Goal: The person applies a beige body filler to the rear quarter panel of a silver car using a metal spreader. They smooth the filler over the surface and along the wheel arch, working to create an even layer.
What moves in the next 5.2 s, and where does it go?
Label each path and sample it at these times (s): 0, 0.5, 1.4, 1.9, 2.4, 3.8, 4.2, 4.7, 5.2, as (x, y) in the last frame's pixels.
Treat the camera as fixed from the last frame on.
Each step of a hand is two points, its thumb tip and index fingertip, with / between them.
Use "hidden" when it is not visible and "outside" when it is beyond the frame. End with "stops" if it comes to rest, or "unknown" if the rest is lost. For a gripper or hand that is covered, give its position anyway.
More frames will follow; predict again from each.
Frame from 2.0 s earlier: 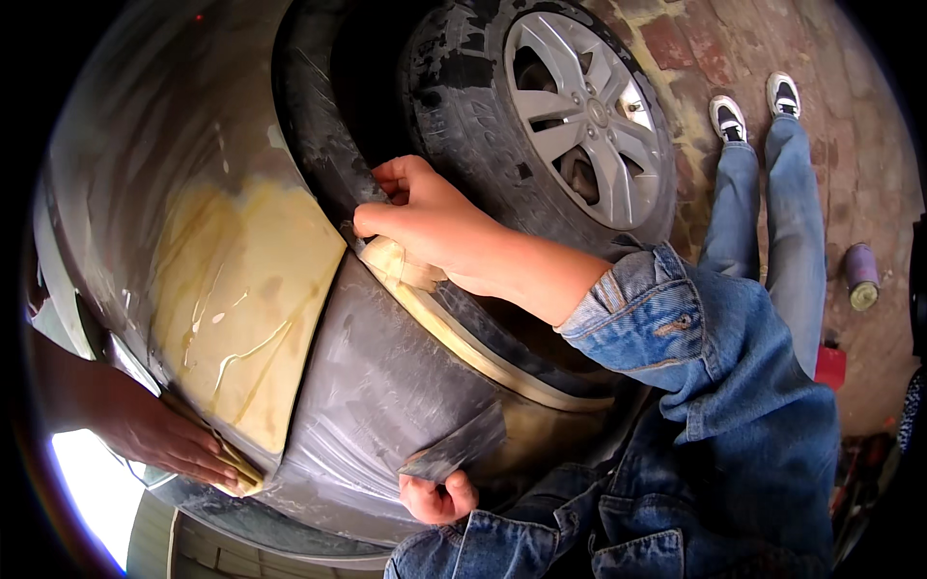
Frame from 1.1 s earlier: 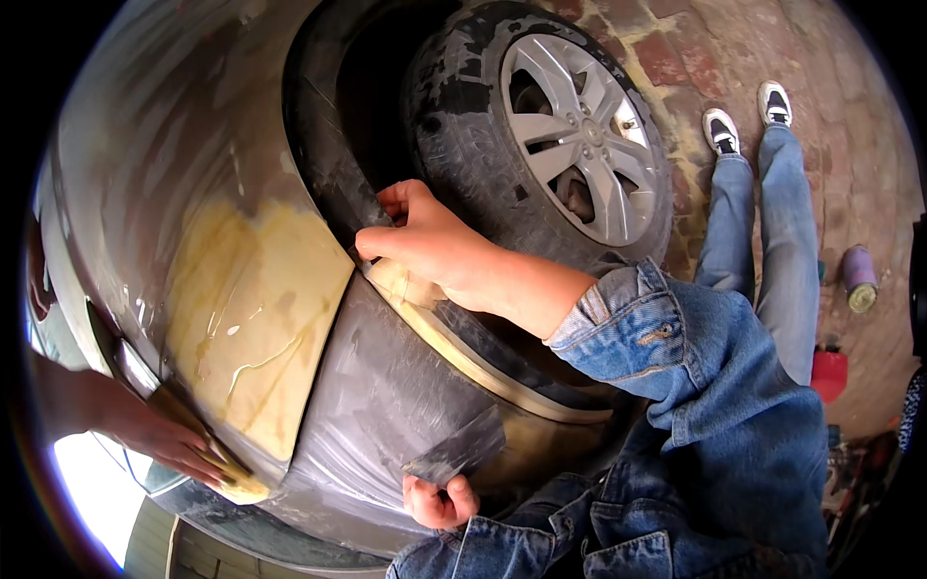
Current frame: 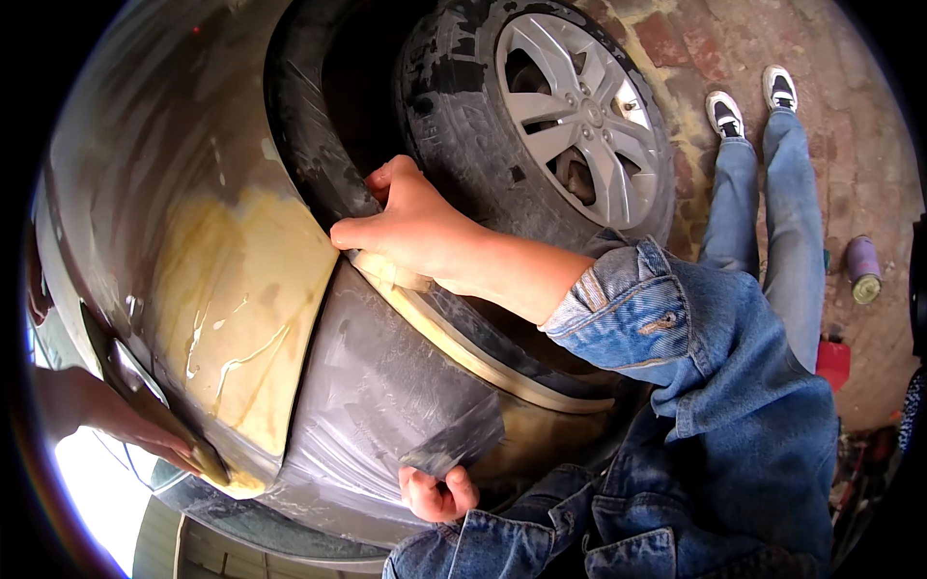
right hand: (336, 239)/(373, 191) (338, 233)/(372, 186) (344, 235)/(374, 191) (343, 239)/(370, 198) (343, 238)/(374, 200) (346, 233)/(372, 190) (342, 235)/(374, 193) (341, 243)/(373, 193) (362, 251)/(363, 231)

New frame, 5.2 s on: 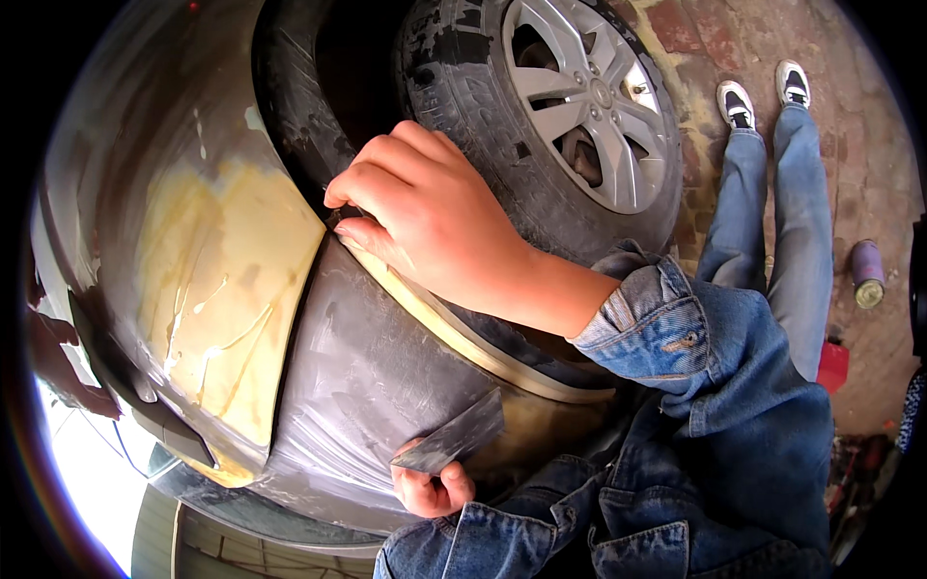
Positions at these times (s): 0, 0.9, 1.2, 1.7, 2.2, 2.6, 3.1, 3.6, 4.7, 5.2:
left hand: (442, 469)/(421, 446) (444, 463)/(426, 447) (444, 467)/(424, 447) (443, 464)/(424, 446) (444, 461)/(425, 446) (446, 465)/(424, 443) (451, 464)/(428, 441) (450, 461)/(429, 441) (454, 450)/(442, 446) (455, 450)/(444, 443)
right hand: (352, 227)/(353, 205) (354, 229)/(367, 218) (339, 224)/(339, 215) (349, 230)/(354, 219) (354, 231)/(344, 219) (348, 228)/(343, 220) (357, 225)/(328, 207) (347, 226)/(317, 206) (344, 236)/(323, 220) (352, 233)/(329, 214)

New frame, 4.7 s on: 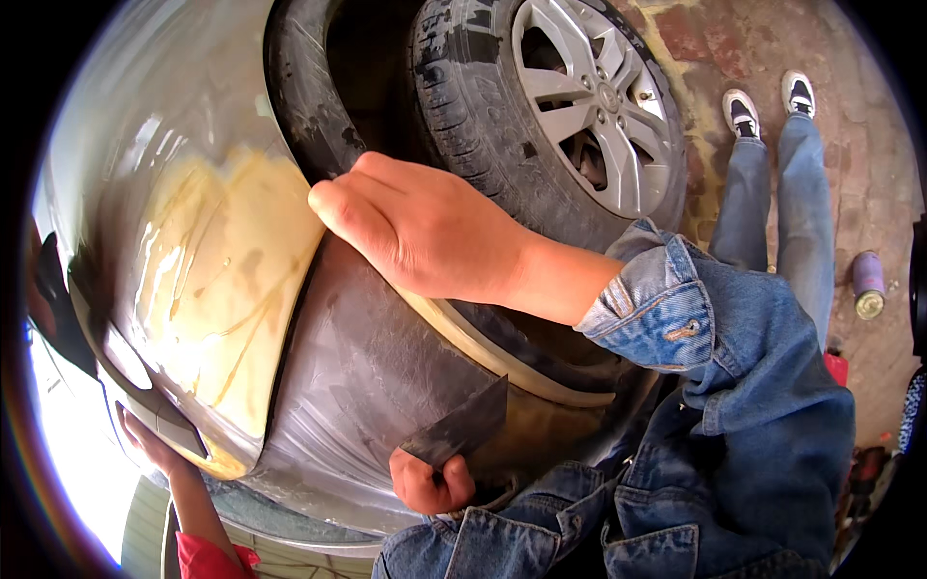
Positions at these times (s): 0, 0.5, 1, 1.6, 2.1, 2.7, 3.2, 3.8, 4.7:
dark flat metal spreader: (458, 424) (460, 423) (464, 424) (471, 414) (470, 408) (471, 401) (475, 397) (481, 400) (486, 406)
left hand: (452, 449)/(440, 445) (453, 450)/(441, 443) (448, 453)/(442, 443) (440, 450)/(441, 434) (459, 442)/(444, 435) (462, 441)/(444, 436) (467, 436)/(444, 434) (462, 439)/(445, 429) (475, 439)/(454, 432)
right hand: (350, 226)/(330, 208) (358, 223)/(336, 203) (343, 226)/(339, 207) (361, 228)/(326, 194) (361, 217)/(333, 184) (368, 210)/(334, 186) (384, 217)/(336, 194) (382, 249)/(357, 212) (382, 232)/(347, 203)

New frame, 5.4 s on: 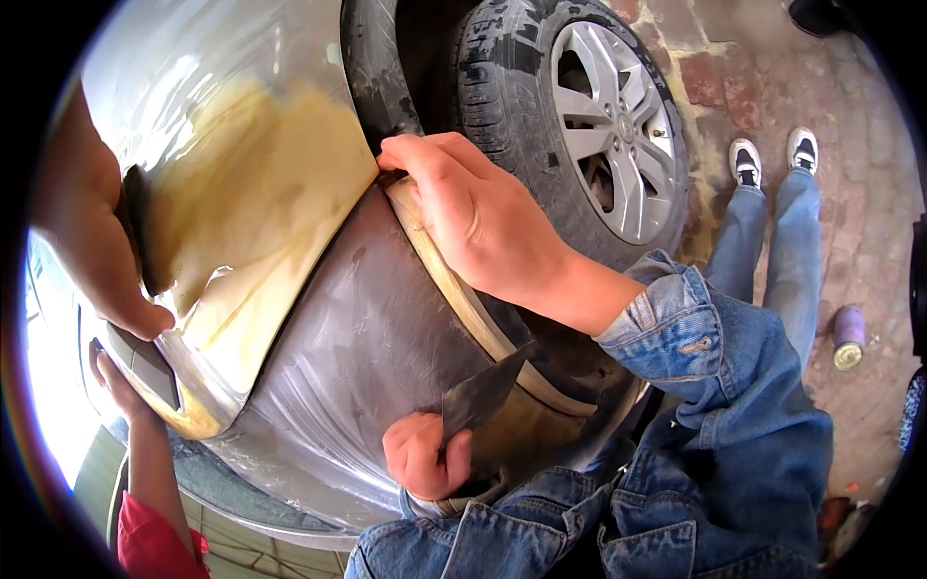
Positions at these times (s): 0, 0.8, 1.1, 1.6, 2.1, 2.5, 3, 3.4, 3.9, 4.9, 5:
right hand: (422, 192)/(397, 149) (415, 196)/(397, 141) (419, 197)/(398, 143) (411, 194)/(391, 144) (408, 194)/(391, 146) (412, 202)/(393, 142) (410, 195)/(395, 136) (416, 204)/(396, 146) (416, 216)/(392, 163) (426, 199)/(401, 151) (420, 195)/(395, 148)

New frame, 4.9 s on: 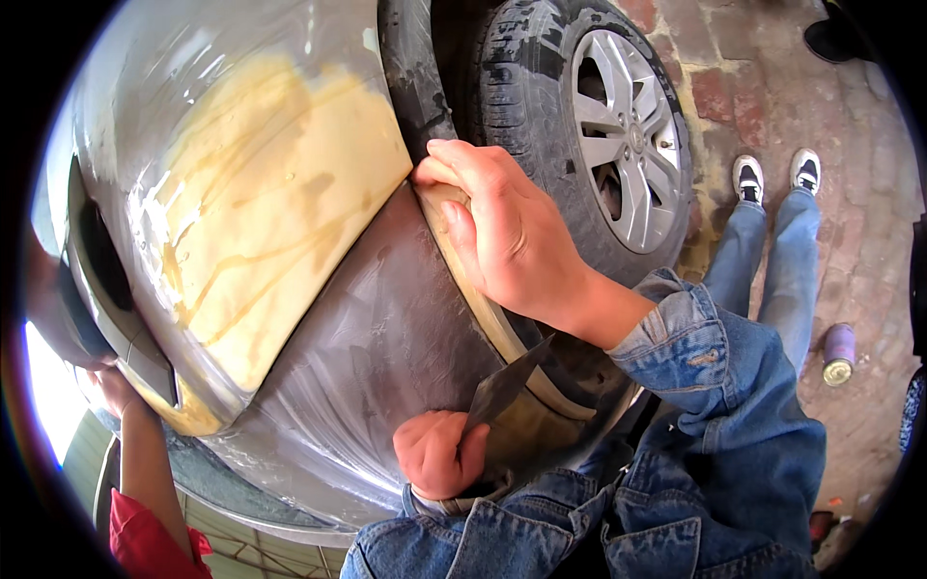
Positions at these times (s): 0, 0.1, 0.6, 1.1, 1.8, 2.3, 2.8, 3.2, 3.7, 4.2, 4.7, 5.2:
dark flat metal spreader: (505, 384) (504, 385) (506, 386) (513, 383) (516, 383) (523, 384) (522, 380) (529, 384) (528, 380) (527, 381) (529, 384) (537, 380)
left hand: (480, 419)/(465, 418) (481, 418)/(467, 418) (482, 418)/(467, 420) (483, 424)/(465, 417) (488, 414)/(472, 416) (489, 425)/(471, 421) (493, 412)/(476, 416) (498, 418)/(480, 421) (496, 415)/(482, 418) (498, 418)/(478, 420) (500, 419)/(478, 423) (504, 422)/(481, 417)
right hand: (451, 200)/(434, 149) (444, 195)/(427, 145) (437, 210)/(413, 161) (447, 205)/(423, 147) (446, 195)/(437, 132) (446, 197)/(424, 138) (443, 196)/(429, 138) (451, 190)/(437, 174) (443, 190)/(428, 175) (445, 193)/(431, 176) (450, 202)/(431, 184) (462, 197)/(431, 173)

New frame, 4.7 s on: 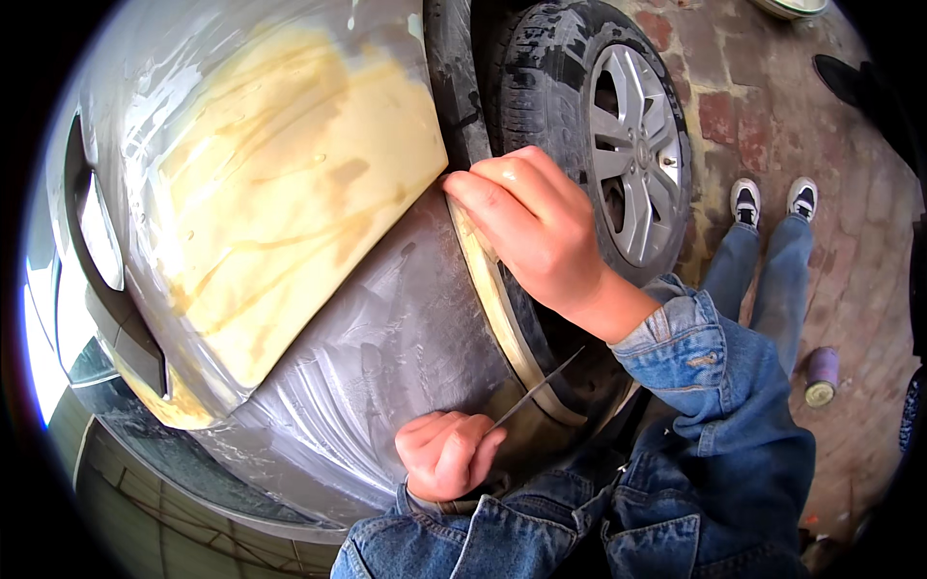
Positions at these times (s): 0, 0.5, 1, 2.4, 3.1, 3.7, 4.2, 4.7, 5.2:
dark flat metal spreader: (536, 388) (543, 385) (546, 386) (547, 386) (545, 389) (545, 389) (537, 391) (524, 382) (482, 434)
left hand: (504, 421)/(485, 425) (508, 424)/(486, 419) (508, 427)/(486, 422) (508, 421)/(489, 419) (511, 428)/(486, 423) (510, 429)/(485, 425) (508, 423)/(487, 424) (489, 429)/(471, 423) (470, 469)/(458, 454)
right hand: (479, 203)/(465, 184) (490, 199)/(466, 173) (484, 184)/(474, 170) (485, 189)/(472, 171) (484, 194)/(468, 171) (479, 197)/(472, 162) (482, 189)/(483, 184) (489, 188)/(475, 171) (485, 178)/(483, 175)

